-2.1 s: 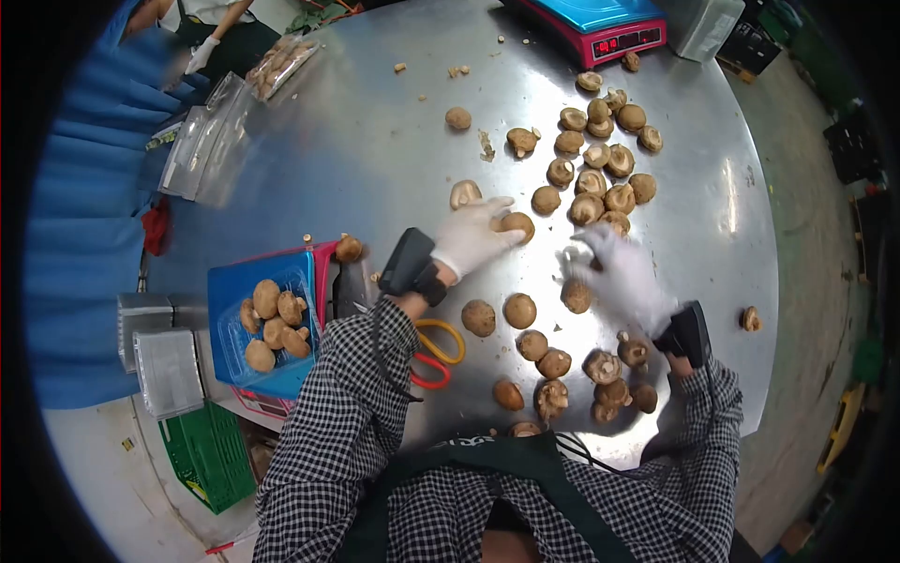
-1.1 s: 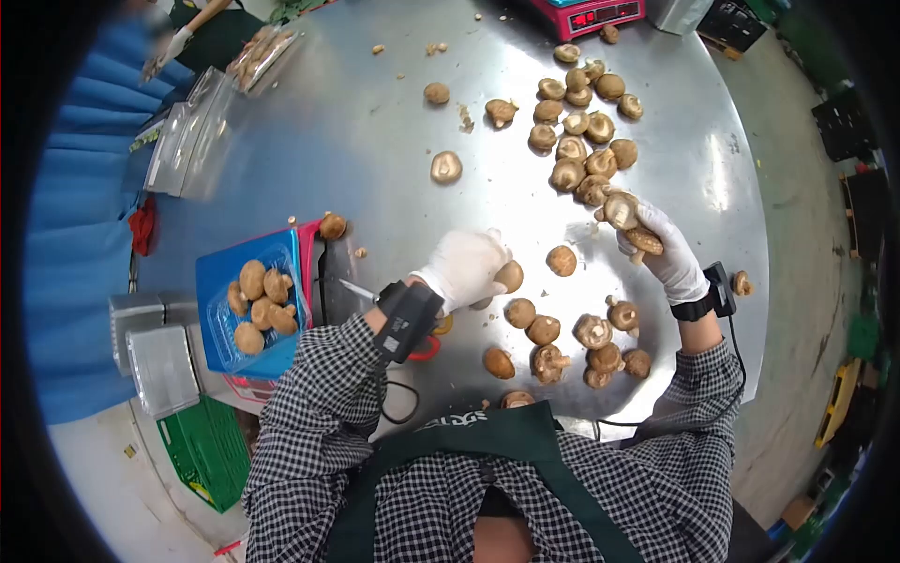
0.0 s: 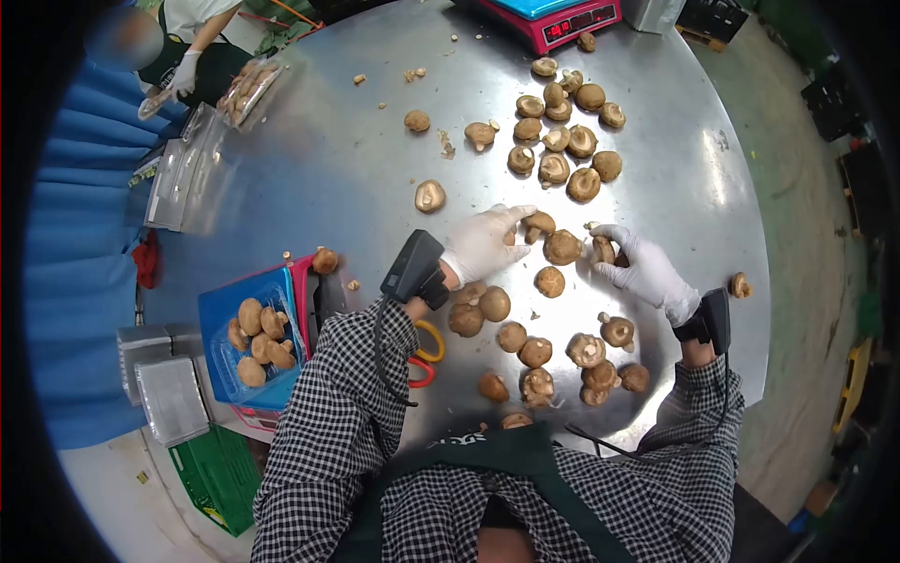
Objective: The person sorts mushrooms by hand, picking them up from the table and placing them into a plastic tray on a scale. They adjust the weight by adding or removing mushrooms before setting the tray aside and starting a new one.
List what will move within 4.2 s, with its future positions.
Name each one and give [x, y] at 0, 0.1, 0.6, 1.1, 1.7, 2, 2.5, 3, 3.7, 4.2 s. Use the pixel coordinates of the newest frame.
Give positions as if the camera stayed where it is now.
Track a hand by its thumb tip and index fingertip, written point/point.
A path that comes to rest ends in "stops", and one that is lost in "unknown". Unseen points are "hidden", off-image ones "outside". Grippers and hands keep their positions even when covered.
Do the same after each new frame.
round brown mushroom: [539, 224] [537, 226] [530, 228] [264, 378] [231, 367] [221, 363] [225, 363] [218, 371] [213, 376] [210, 380]
left hand: [530, 250]/[524, 224] [536, 239]/[527, 215] [534, 246]/[524, 214] [295, 391]/[250, 347] [239, 353]/[216, 331] [228, 363]/[217, 349] [230, 367]/[230, 355] [238, 377]/[211, 333] unknown
right hand: [598, 266]/[596, 233] [602, 261]/[602, 231] [595, 265]/[597, 231] [419, 341]/[403, 291] [242, 398]/[221, 363] [234, 395]/[213, 363] [245, 399]/[221, 373] [219, 371]/[203, 350] [236, 359]/[211, 339] [238, 343]/[227, 321]

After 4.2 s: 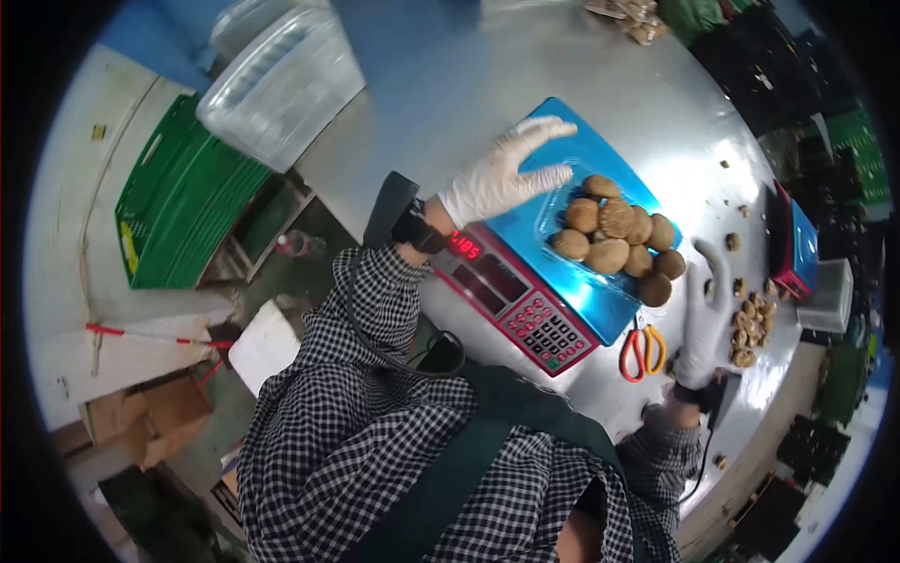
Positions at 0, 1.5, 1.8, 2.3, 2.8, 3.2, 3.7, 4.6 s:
clear plastic tray: [607, 236] [612, 92] [566, 73] [548, 22] stops
clear plastic tray: hidden hidden hidden hidden [263, 52] [265, 64] [264, 60] [577, 199]
round brown mushroom: [582, 215] [573, 68] [531, 60] hidden hidden hidden hidden hidden
left hand: [568, 177]/[570, 131] [540, 61]/[537, 61] [505, 57]/[503, 58] [504, 29]/[497, 27] [292, 44]/[285, 37] [290, 59]/[282, 64] [277, 36]/[273, 32] [831, 263]/[825, 242]
right hand: [689, 269]/[698, 246] [674, 145]/[663, 142] [615, 98]/[608, 100] [591, 67]/[589, 69] [679, 148]/[667, 146] [698, 206]/[686, 201] [697, 231]/[685, 226] unknown

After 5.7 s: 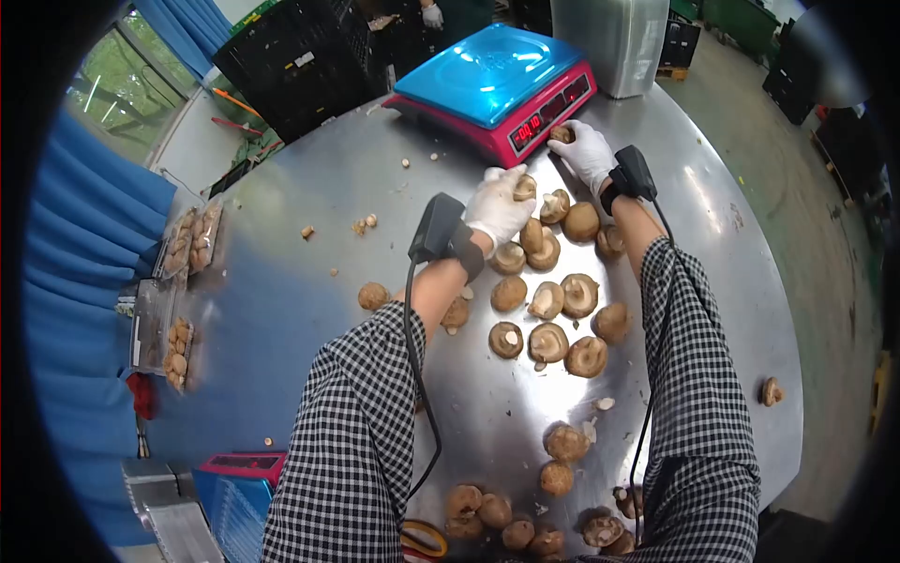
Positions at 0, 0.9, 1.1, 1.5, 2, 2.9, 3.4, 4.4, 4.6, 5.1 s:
small dark mushroom: [561, 135] [608, 228] [651, 241] hidden hidden hidden hidden hidden hidden hidden
large brown mushroom: hidden hidden hidden hidden hidden [559, 247] [534, 278] [563, 447] [543, 429] [614, 489]
brown mushroom: hidden [609, 298] [609, 298] [609, 298] [609, 298] [609, 298] [609, 283] [616, 508] [588, 510] [512, 506]
left hand: [534, 202]/[521, 167] [493, 307]/[496, 296] [536, 292]/[535, 269] [563, 311]/[571, 282] [515, 224]/[515, 218] [538, 230]/[570, 246] [518, 256]/[546, 261] [562, 478]/[583, 409] [556, 464]/[553, 392] [625, 532]/[622, 449]
right hand: [550, 142]/[565, 126] [621, 227]/[600, 227] [667, 234]/[646, 227] [632, 314]/[633, 282] [675, 275]/[673, 276] [639, 277]/[636, 231] [605, 286]/[604, 248] [587, 453]/[570, 472] [649, 366]/[637, 341] [624, 329]/[634, 295]

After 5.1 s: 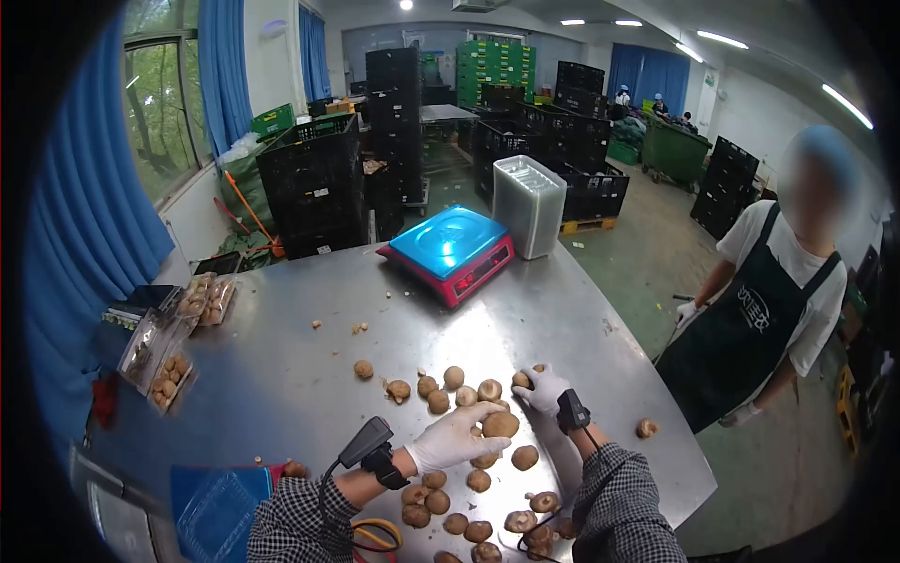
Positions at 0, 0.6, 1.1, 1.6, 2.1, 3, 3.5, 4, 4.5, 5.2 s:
large brown mushroom: [499, 425] [265, 503] [204, 516] [214, 518] [210, 504] [192, 525] hidden hidden hidden hidden
brown mushroom: [453, 441] [408, 430] [239, 513] [227, 505] stops
left hand: [509, 441]/[502, 413] [288, 526]/[264, 485] [219, 530]/[195, 503] [225, 531]/[202, 501] [220, 517]/[194, 487] [204, 534]/[183, 515] [192, 526]/[173, 504] [339, 444]/[337, 419] [424, 397]/[432, 374] [433, 411]/[439, 391]
right hand: [515, 390]/[522, 373] [416, 446]/[408, 416] [255, 532]/[226, 503] [238, 514]/[204, 492] [251, 510]/[232, 489] [206, 516]/[190, 501] [249, 502]/[234, 477] [473, 381]/[473, 370] [459, 363]/[458, 352] [472, 398]/[474, 387]

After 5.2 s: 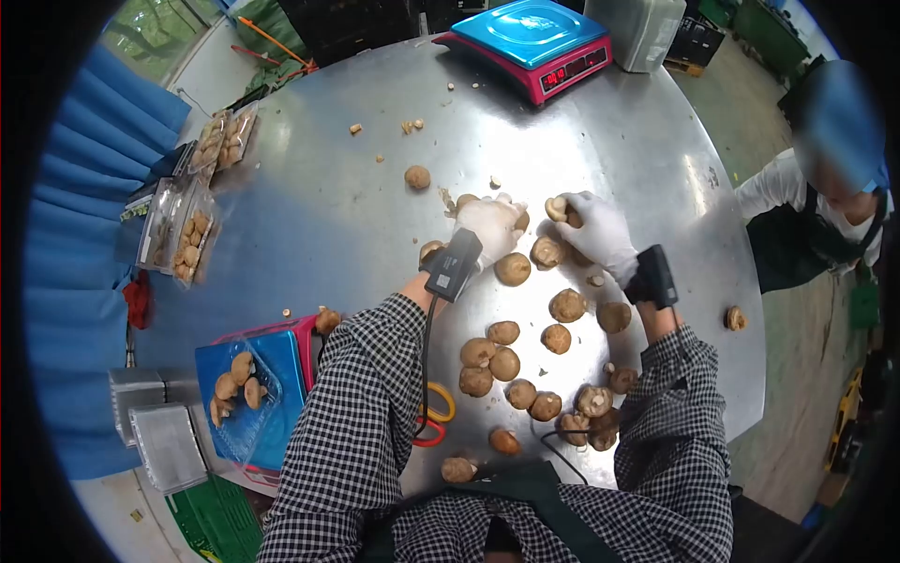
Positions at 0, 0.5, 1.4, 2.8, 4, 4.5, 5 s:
left hand: [510, 238]/[519, 211] [505, 243]/[507, 211] [524, 237]/[514, 210] [515, 253]/[500, 228] [385, 530]/[425, 406] [274, 476]/[245, 438] [248, 433]/[226, 417]
right hand: [563, 225]/[566, 210] [638, 239]/[623, 227] [619, 282]/[620, 264] [618, 248]/[624, 208] [484, 511]/[460, 405] [337, 461]/[314, 399] [231, 434]/[197, 402]

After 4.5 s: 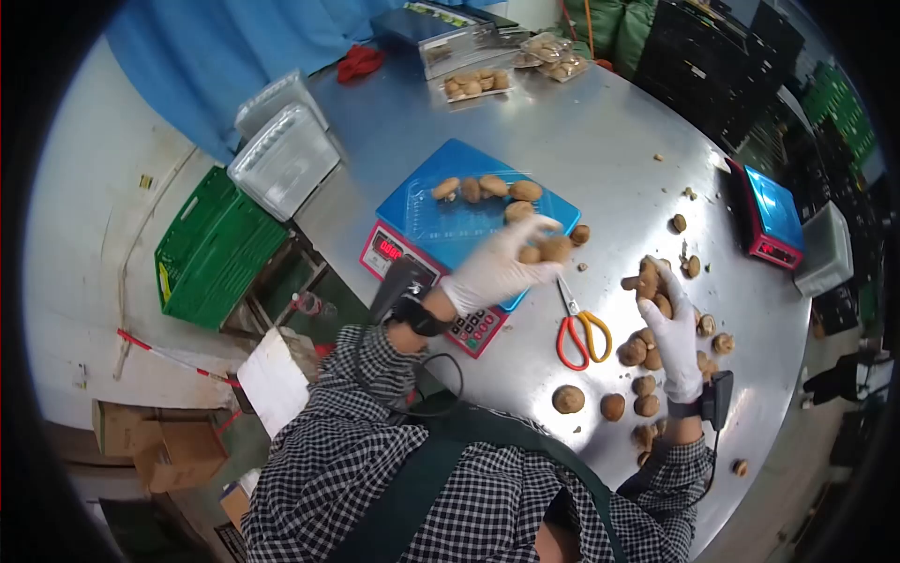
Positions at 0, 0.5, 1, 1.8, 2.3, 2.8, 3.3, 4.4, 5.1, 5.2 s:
small round brown mushroom: [678, 222] [678, 222] [678, 222] [678, 222] [678, 222] [678, 222] [678, 222] [683, 235] [713, 320] [713, 326]
brown mushroom with stem: [690, 265] [690, 265] [690, 265] [690, 265] [690, 265] [706, 284] [711, 304] hidden hidden hidden
round brown mushroom: [689, 317] [689, 317] [689, 317] [689, 317] [689, 317] [689, 317] [689, 317] [689, 317] [722, 335] [719, 337]
left hand: [560, 270]/[558, 228] [469, 228]/[458, 201] [467, 228]/[456, 193] [651, 319]/[662, 299] [688, 274]/[691, 254] [706, 293]/[713, 269] [706, 297]/[721, 273] [688, 225]/[692, 227] [723, 341]/[738, 316] [721, 347]/[739, 321]
right hand: [637, 301]/[647, 261] [467, 213]/[479, 166] [548, 188]/[563, 168] [651, 389]/[665, 372] [702, 315]/[710, 302] [713, 296]/[718, 286] [720, 308]/[714, 292] [702, 332]/[716, 312] [739, 336]/[720, 336] [733, 338]/[713, 341]

